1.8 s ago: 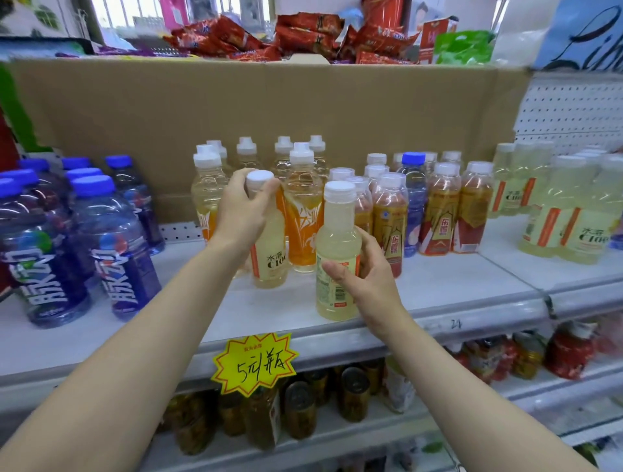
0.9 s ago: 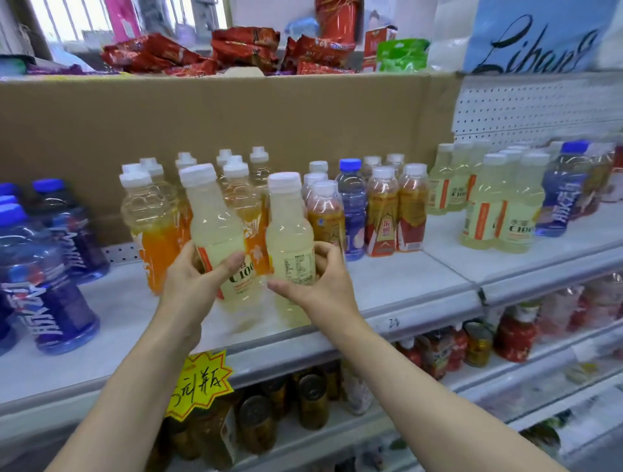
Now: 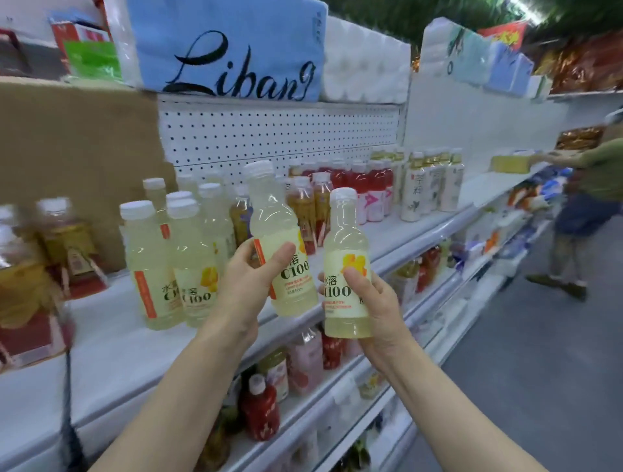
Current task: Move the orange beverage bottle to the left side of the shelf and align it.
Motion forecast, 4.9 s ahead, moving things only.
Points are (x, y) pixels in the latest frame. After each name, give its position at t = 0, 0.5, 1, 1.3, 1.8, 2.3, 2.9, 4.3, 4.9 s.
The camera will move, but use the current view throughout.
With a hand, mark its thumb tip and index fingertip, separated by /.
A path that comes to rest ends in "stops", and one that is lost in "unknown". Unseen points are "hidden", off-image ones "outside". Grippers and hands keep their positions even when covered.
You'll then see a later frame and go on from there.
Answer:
pale yellow C100 bottle: (347, 271) (385, 211) (340, 210) (326, 214) (306, 230) (306, 230) (257, 239) (266, 237) (256, 241)
pale yellow C100 bottle: (282, 243) (349, 202) (352, 212) (329, 224) (278, 228) (316, 203) stops
blue Mizone bottle: (268, 228) (268, 228) (268, 228) (268, 228) (268, 228) (272, 228) (265, 250) (336, 216) (334, 216)
left hand: (294, 245)/(284, 237) (350, 209)/(331, 207) (324, 244)/(292, 231) (296, 247)/(257, 243) (248, 260)/(219, 251) (286, 219)/(252, 203) (278, 237)/(240, 218) (272, 233)/(251, 181) (285, 163)/(251, 158)
right hand: (342, 273)/(332, 273) (391, 206)/(372, 213) (345, 211)/(331, 207) (335, 214)/(320, 211) (311, 243)/(307, 221) (316, 241)/(310, 224) (271, 247)/(262, 244) (342, 233)/(340, 212) (340, 232)/(339, 212)

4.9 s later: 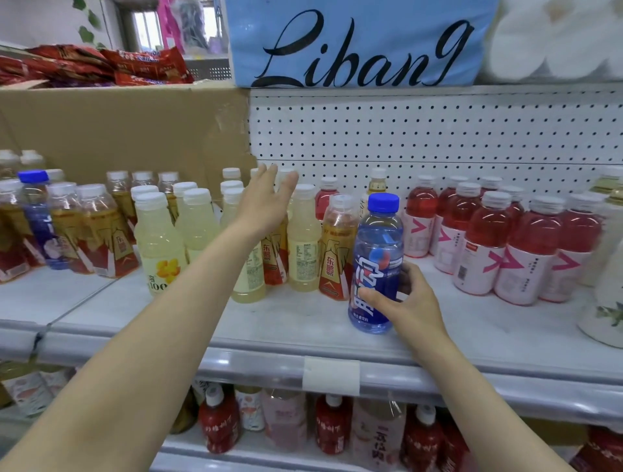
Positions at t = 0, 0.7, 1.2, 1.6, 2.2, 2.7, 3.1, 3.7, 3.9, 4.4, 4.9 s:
blue Mizone bottle: (376, 264) (378, 265) (378, 264) (378, 264) (173, 265) outside outside outside outside outside outside
gold and red energy drink bottle: (275, 245) (277, 245) (288, 264) (303, 280) (77, 263) outside outside (37, 245) stops
blue Mizone bottle: (43, 220) (43, 220) (43, 220) (43, 220) (43, 220) (43, 220) (43, 220) (43, 220) (40, 223) outside outside
left hand: (298, 173)/(276, 161) (293, 212)/(289, 198) (300, 212)/(292, 184) (333, 297)/(301, 253) (97, 273)/(110, 250) outside outside (2, 191)/(2, 168) (33, 178)/(39, 166) outside outside
right hand: (360, 291)/(387, 260) (362, 291)/(386, 262) (362, 291)/(386, 261) (363, 292)/(387, 261) (199, 298)/(256, 249) outside outside/(12, 226) outside/(37, 208) outside/(25, 216) outside/(20, 211) outside/(3, 208)

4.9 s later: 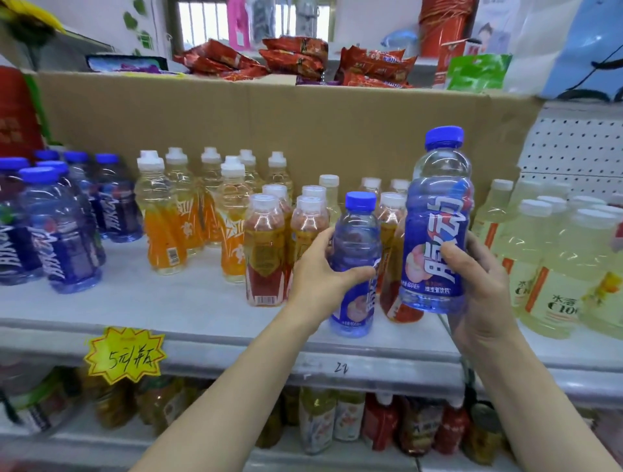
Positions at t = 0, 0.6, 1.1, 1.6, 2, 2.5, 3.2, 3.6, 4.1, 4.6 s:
blue Mizone bottle: (436, 221) (225, 184) (90, 223) (65, 235) (60, 236) (60, 236) (60, 236) hidden hidden hidden
blue Mizone bottle: (355, 265) (95, 225) outside outside outside hidden hidden hidden hidden hidden
gold and red energy drink bottle: (265, 251) (265, 251) (265, 251) (265, 251) (265, 251) (265, 252) (264, 247) (327, 253) (364, 245) (382, 237)
gold and red energy drink bottle: (308, 243) (308, 243) (308, 243) (308, 243) (308, 243) (308, 253) (327, 264) (368, 270) (411, 266) (428, 264)
left hand: (374, 269)/(354, 227) (119, 227)/(91, 195) (7, 243)/outside (1, 242)/outside outside (280, 228)/(261, 194) (278, 224)/(265, 197) (347, 229)/(326, 201) (384, 221)/(359, 197) (396, 212)/(367, 186)
right hand: (443, 250)/(437, 224) (233, 215)/(241, 194) (76, 254)/(124, 228) (53, 266)/(94, 238) (107, 227)/(128, 211) (294, 256)/(327, 238) (313, 276)/(334, 256) (356, 282)/(374, 264) (399, 277)/(415, 260) (415, 273)/(430, 259)

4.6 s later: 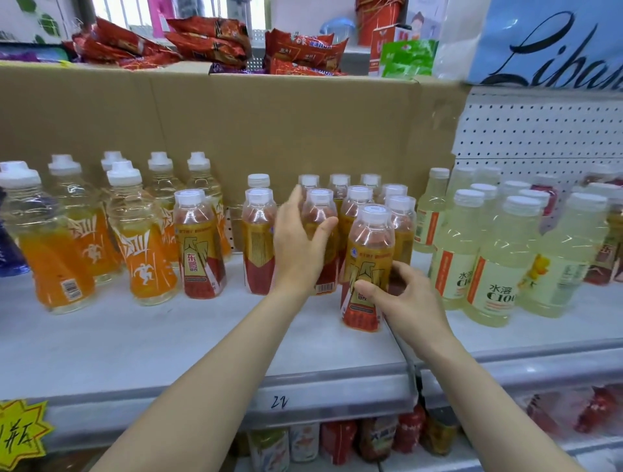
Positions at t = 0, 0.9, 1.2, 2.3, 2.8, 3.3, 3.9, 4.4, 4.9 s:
pale yellow C100 bottle: (565, 257) (565, 257) (565, 257) (565, 257) (565, 257) (569, 259) (563, 258) (542, 254) (562, 248)
gold and red energy drink bottle: (368, 269) (355, 257) (355, 256) (348, 259) stops
pale yellow C100 bottle: (259, 185) (259, 185) (262, 225) (356, 291) (465, 273) (454, 233) (454, 222) stops
pale yellow C100 bottle: (504, 263) (504, 263) (504, 263) (504, 263) (504, 263) (504, 263) (509, 263) (493, 242) (524, 232)
left hand: (331, 214)/(298, 186) (274, 186)/(257, 182) (269, 201)/(249, 197) (381, 301)/(355, 242) (495, 287)/(457, 233) (468, 241)/(451, 207) (530, 277)/(490, 233) (505, 253)/(475, 217) (562, 244)/(538, 185)
right hand: (355, 280)/(372, 260) (348, 267)/(369, 247) (348, 269)/(368, 249) (416, 267)/(419, 255) (598, 267)/(622, 254) (566, 275)/(567, 250) (560, 276)/(554, 252) (543, 269)/(542, 246) (578, 235)/(604, 223)

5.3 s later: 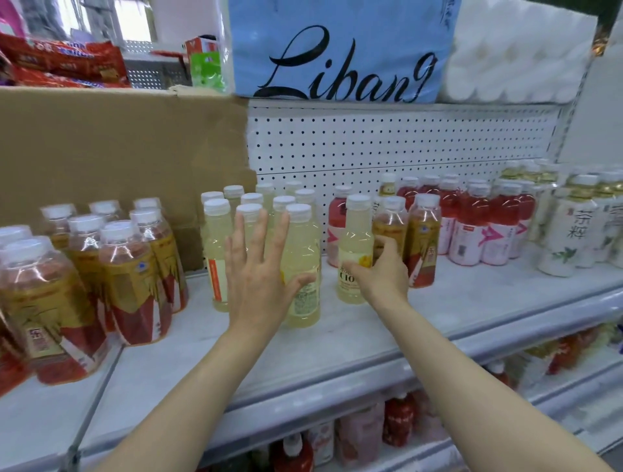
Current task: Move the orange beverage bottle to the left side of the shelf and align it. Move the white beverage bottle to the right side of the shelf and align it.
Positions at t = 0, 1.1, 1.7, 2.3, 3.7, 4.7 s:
pale yellow C100 bottle: (355, 250) (334, 254) stops
gold and red energy drink bottle: (390, 234) (391, 245) (416, 246) (119, 307) outside hidden
gold and red energy drink bottle: (422, 241) (425, 242) (454, 228) (237, 257) (69, 325) hidden
white-label tea bottle: (387, 188) (387, 188) (387, 188) (387, 188) (387, 188) (398, 229)
left hand: (310, 273)/(279, 216) (409, 250)/(369, 225) (435, 250)/(390, 242) (149, 315)/(109, 298) (107, 234)/(12, 202) (389, 214)/(352, 199)
right hand: (341, 262)/(370, 241) (420, 268)/(411, 238) (449, 241)/(434, 225) (242, 281)/(236, 257) (180, 300)/(195, 255) (392, 240)/(395, 225)

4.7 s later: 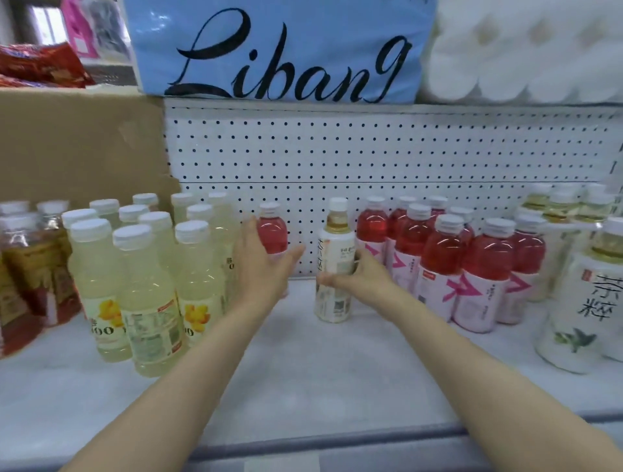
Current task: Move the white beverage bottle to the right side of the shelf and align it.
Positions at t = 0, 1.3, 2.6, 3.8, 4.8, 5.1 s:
pale yellow C100 bottle: (200, 284) (200, 284) (200, 284) (200, 284) (186, 293) (94, 315)
red drink bottle with pink label: (272, 243) (397, 266) (402, 262) (403, 265) hidden hidden
white-label tea bottle: (336, 263) (496, 321) (600, 313) (617, 284) hidden hidden
left hand: (304, 245)/(267, 220) (411, 270)/(387, 260) (474, 276)/(422, 234) (445, 245)/(400, 211) outside outside
right hand: (313, 279)/(337, 257) (491, 332)/(481, 304) (568, 345)/(598, 312) (543, 278)/(568, 254) (163, 299)/(216, 260) outside/(25, 263)

